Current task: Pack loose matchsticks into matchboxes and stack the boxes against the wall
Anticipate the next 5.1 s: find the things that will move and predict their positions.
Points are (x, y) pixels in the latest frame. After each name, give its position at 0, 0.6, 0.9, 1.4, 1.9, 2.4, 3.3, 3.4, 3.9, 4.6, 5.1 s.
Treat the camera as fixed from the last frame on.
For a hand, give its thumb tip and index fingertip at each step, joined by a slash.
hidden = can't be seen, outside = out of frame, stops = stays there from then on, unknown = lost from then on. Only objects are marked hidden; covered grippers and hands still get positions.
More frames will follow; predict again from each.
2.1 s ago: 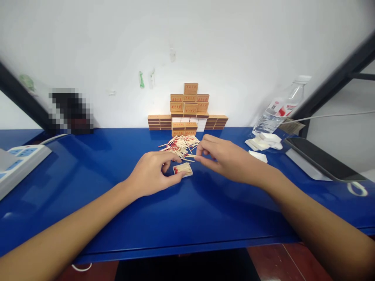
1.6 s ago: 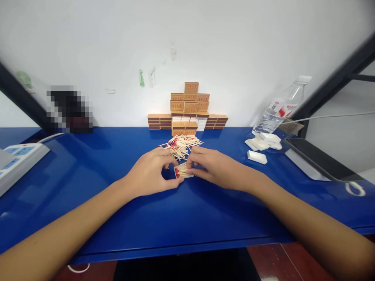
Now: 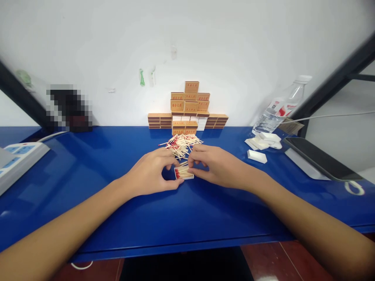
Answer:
white matchbox tray: (184, 173) (185, 175) (184, 174) (184, 176) (172, 154) (175, 157) (175, 160) (177, 163) (184, 175) stops
small bunch of matchsticks: (183, 165) (183, 167) (182, 167) (182, 166) (182, 166) (187, 168) (190, 168) (193, 160) (184, 172) stops
left hand: (182, 180)/(180, 172) (182, 181)/(179, 173) (182, 181)/(180, 174) (183, 181)/(178, 174) (170, 160)/(166, 152) (173, 164)/(166, 158) (173, 167)/(169, 161) (174, 169)/(170, 163) (182, 181)/(176, 174) stops
right hand: (192, 170)/(193, 170) (189, 173)/(188, 176) (188, 173)/(188, 177) (190, 172)/(184, 176) (187, 168)/(186, 167) (190, 168)/(191, 166) (195, 167)/(198, 171) (197, 162)/(201, 166) (187, 172)/(190, 175) stops

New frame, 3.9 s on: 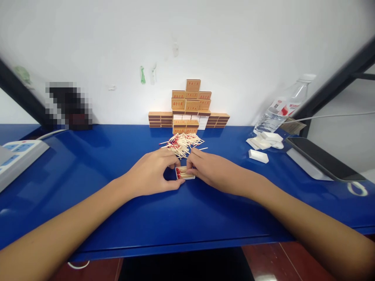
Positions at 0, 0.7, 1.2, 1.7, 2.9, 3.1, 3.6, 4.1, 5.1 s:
white matchbox tray: (185, 173) (186, 173) (185, 173) (185, 174) (164, 145) (168, 148) (174, 160) (180, 170) (185, 179)
red-tipped matchstick: hidden hidden hidden hidden (164, 166) (180, 164) (186, 159) (184, 161) hidden
left hand: (183, 179)/(177, 173) (183, 179)/(176, 173) (183, 180)/(177, 174) (183, 179)/(177, 173) (161, 150)/(157, 145) (164, 155)/(160, 147) (171, 166)/(167, 160) (176, 175)/(174, 168) (181, 188)/(176, 178)
right hand: (188, 170)/(191, 173) (186, 171)/(190, 172) (187, 171)/(188, 173) (187, 171)/(188, 172) (170, 165)/(172, 168) (187, 162)/(189, 165) (193, 160)/(195, 161) (193, 158)/(195, 161) (185, 158)/(185, 158)

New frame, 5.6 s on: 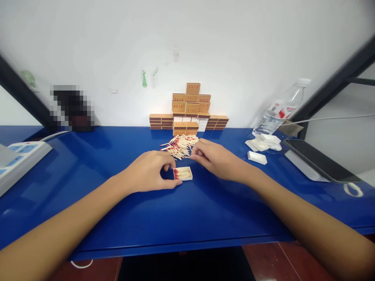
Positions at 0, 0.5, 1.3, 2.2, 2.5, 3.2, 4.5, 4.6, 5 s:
red-tipped matchstick: (189, 157) (183, 171) hidden hidden hidden hidden hidden hidden hidden
red-tipped matchstick: (203, 150) (203, 150) (203, 150) (203, 152) (185, 163) hidden hidden hidden hidden
right hand: (193, 156)/(195, 159) (186, 170)/(190, 173) (211, 135)/(210, 138) (205, 151)/(207, 153) (191, 165)/(194, 167) (187, 170)/(190, 174) (193, 169)/(191, 173) (194, 155)/(193, 158) (193, 145)/(196, 146)

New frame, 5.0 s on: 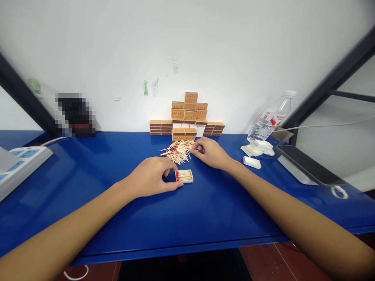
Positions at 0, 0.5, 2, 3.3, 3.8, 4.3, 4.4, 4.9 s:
white matchbox tray: (184, 176) (183, 176) (183, 175) (184, 176) (184, 177) (185, 176) (184, 174) (181, 165)
red-tipped matchstick: (192, 150) (195, 152) (194, 167) (184, 174) (184, 175) hidden hidden hidden
left hand: (181, 184)/(173, 178) (180, 183)/(173, 177) (180, 181)/(172, 175) (182, 183)/(174, 178) (182, 183)/(172, 179) (183, 182)/(175, 176) (183, 181)/(175, 176) (178, 171)/(172, 166)
right hand: (191, 151)/(194, 152) (197, 151)/(199, 154) (196, 166)/(199, 166) (187, 175)/(190, 176) (186, 172)/(189, 175) (196, 151)/(198, 154) (207, 138)/(208, 141) (222, 120)/(224, 122)

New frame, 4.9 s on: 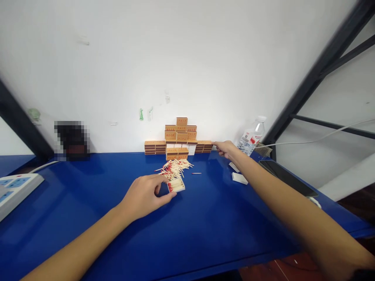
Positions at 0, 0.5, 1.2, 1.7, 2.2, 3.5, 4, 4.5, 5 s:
white matchbox tray: (176, 186) (171, 176) (172, 175) (170, 172) (169, 171) hidden hidden hidden hidden
white matchbox tray: (240, 179) (240, 179) (240, 179) (240, 179) (240, 179) (240, 179) (240, 179) (241, 180) (187, 195)
brown matchbox sleeve: (204, 142) (194, 154) (182, 166) (181, 165) (174, 168) (159, 140) stops
left hand: (173, 192)/(167, 187) (169, 183)/(164, 177) (171, 183)/(166, 175) (169, 179)/(164, 174) (169, 178)/(166, 169) (156, 143)/(153, 147) (153, 152)/(150, 155) (160, 172)/(160, 173) (182, 210)/(178, 191)
right hand: (212, 139)/(214, 141) (198, 154)/(206, 159) (188, 167)/(189, 167) (187, 170)/(178, 162) (181, 183)/(175, 162) (193, 165)/(194, 170) (206, 157)/(207, 161) (240, 184)/(240, 178) (182, 197)/(181, 189)

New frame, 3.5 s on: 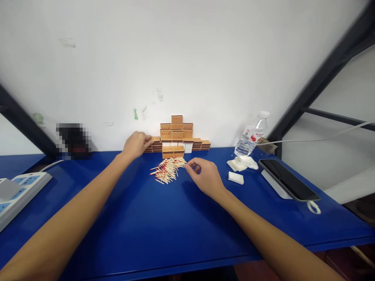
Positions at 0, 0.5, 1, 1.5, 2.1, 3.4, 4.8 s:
white matchbox tray: (236, 178) (236, 178) (237, 180) (176, 196) (175, 197) (170, 188) (169, 190)
few red-tipped matchsticks: hidden hidden hidden hidden hidden (181, 169) (170, 193)
left hand: (152, 142)/(150, 145) (148, 152)/(146, 155) (152, 173)/(153, 173) (173, 209)/(171, 190) (173, 202)/(172, 194) (169, 193)/(166, 186) (168, 195)/(165, 188)
right hand: (186, 166)/(188, 170) (201, 157)/(202, 160) (235, 183)/(236, 177) (172, 198)/(173, 189) (171, 171)/(170, 167) (183, 170)/(186, 171) (177, 188)/(174, 190)

